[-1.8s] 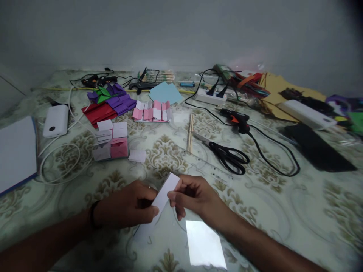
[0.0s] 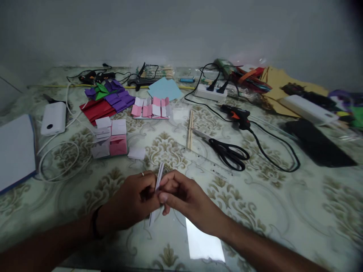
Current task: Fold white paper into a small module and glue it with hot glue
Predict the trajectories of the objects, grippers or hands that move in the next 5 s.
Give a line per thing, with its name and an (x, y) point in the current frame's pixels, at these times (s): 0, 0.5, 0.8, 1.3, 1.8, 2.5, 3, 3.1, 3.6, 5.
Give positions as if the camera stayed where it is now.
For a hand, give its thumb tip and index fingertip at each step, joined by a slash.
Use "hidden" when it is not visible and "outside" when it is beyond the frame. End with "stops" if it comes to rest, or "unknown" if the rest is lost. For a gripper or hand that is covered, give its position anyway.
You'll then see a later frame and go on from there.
folded white paper: (157, 193) (162, 196) (159, 196) (161, 207) (162, 214) (157, 224) (163, 215) (162, 209) (157, 198) (156, 205)
left hand: (159, 194)/(150, 200) (165, 196)/(158, 196) (161, 189)/(161, 181) (160, 194)/(164, 189) (160, 186)/(156, 189) (158, 189)/(161, 190) (152, 187)/(162, 187) (153, 184)/(162, 184) (158, 182)/(158, 171) (161, 197)/(149, 211)
right hand: (158, 195)/(161, 190) (161, 187)/(162, 186) (163, 183)/(164, 184) (163, 186)/(170, 190) (165, 190)/(164, 188) (167, 191)/(160, 190) (176, 186)/(162, 193) (176, 187)/(160, 188) (165, 189)/(160, 177) (162, 191)/(174, 200)

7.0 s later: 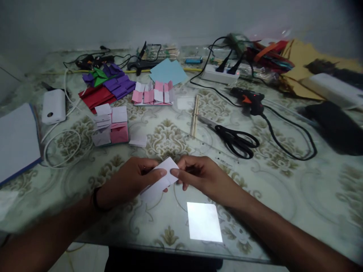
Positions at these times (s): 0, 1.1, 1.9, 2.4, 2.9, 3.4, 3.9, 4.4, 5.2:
folded white paper: (159, 180) (158, 181) (157, 181) (161, 188) (162, 189) (165, 192) (160, 190) (157, 191) (155, 199)
right hand: (168, 171)/(178, 181) (170, 173)/(179, 183) (170, 169)/(178, 182) (170, 171)/(177, 179) (170, 171)/(175, 178) (170, 173)/(174, 181) (169, 171)/(173, 179) (166, 174)/(170, 179) (170, 180)/(176, 185)

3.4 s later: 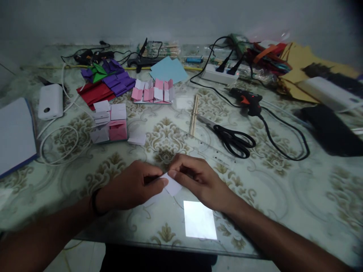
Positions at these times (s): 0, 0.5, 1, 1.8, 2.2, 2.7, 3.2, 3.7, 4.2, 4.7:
folded white paper: (163, 190) (158, 188) (155, 189) (153, 196) (154, 185) (176, 191) (173, 190) (166, 183) (165, 189) (166, 188)
left hand: (165, 181)/(146, 187) (163, 179)/(149, 187) (163, 173)/(145, 182) (161, 171)/(146, 186) (155, 156)/(148, 172) (165, 178)/(155, 190) (163, 172)/(151, 185) (162, 162)/(158, 172) (162, 168)/(156, 182) (161, 185)/(158, 189)
right hand: (168, 171)/(172, 179) (167, 169)/(171, 177) (164, 172)/(169, 177) (168, 178)/(174, 182) (169, 166)/(172, 170) (166, 170)/(171, 174) (163, 178)/(173, 179) (172, 183)/(155, 177) (166, 202)/(151, 208) (166, 221)/(158, 212)

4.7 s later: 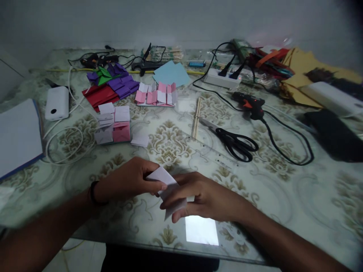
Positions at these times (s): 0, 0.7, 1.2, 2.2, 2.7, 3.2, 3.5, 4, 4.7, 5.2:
folded white paper: (168, 190) (172, 205) (168, 184) (169, 181) (167, 179) (165, 175) (165, 178) (165, 179) (165, 183) (165, 181)
left hand: (164, 187)/(160, 190) (167, 189)/(164, 197) (164, 178)/(156, 188) (171, 179)/(169, 185) (169, 177)/(167, 181) (170, 172)/(164, 178) (167, 175)/(164, 184) (167, 173)/(162, 186) (167, 176)/(162, 192) (165, 170)/(155, 188)
right hand: (169, 222)/(161, 213) (170, 214)/(154, 212) (169, 212)/(162, 208) (168, 182)/(171, 166) (167, 179)/(169, 168) (171, 173)/(180, 180) (172, 173)/(179, 184) (169, 176)/(179, 182) (174, 170)/(184, 186) (169, 173)/(180, 185)

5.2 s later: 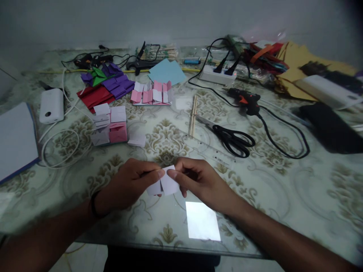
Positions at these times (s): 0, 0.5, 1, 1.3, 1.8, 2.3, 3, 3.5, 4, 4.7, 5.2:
folded white paper: (163, 181) (164, 180) (164, 178) (163, 176) (162, 175) (161, 169) (161, 171) (162, 170) (160, 167) stops
left hand: (162, 170)/(153, 189) (163, 172)/(154, 188) (162, 170)/(151, 186) (161, 169)/(150, 185) (165, 169)/(164, 184) (165, 164)/(169, 171) (165, 168)/(167, 178) (165, 167)/(169, 178) (166, 167)/(166, 173) (164, 165)/(166, 173) (164, 164)/(164, 176)
right hand: (166, 173)/(178, 184) (167, 171)/(179, 184) (167, 171)/(181, 185) (165, 171)/(181, 186) (167, 172)/(175, 180) (171, 169)/(175, 178) (170, 167)/(176, 178) (167, 173)/(177, 178) (173, 169)/(173, 175) stops

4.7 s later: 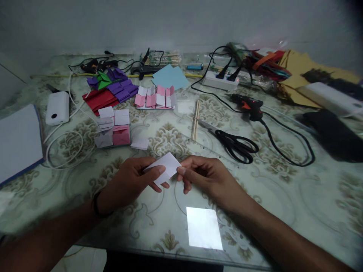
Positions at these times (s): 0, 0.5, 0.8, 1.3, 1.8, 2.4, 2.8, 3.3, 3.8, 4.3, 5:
folded white paper: (163, 168) (164, 171) (164, 169) (167, 171) (167, 170) (167, 172) (167, 172) (168, 173) (165, 172) (165, 177) (166, 183)
left hand: (167, 169)/(169, 177) (167, 168)/(166, 180) (164, 167)/(169, 174) (167, 169)/(160, 180) (167, 168)/(162, 179) (166, 170)/(172, 174) (168, 169)/(163, 181) unknown
right hand: (176, 169)/(178, 178) (175, 171)/(177, 180) (178, 172)/(175, 172) (180, 169)/(179, 169) (174, 174)/(176, 171) (180, 174)/(177, 176) (179, 167)/(177, 173) (184, 166)/(179, 175) (179, 167)/(181, 176) (174, 173)/(178, 178) (176, 173)/(180, 180)

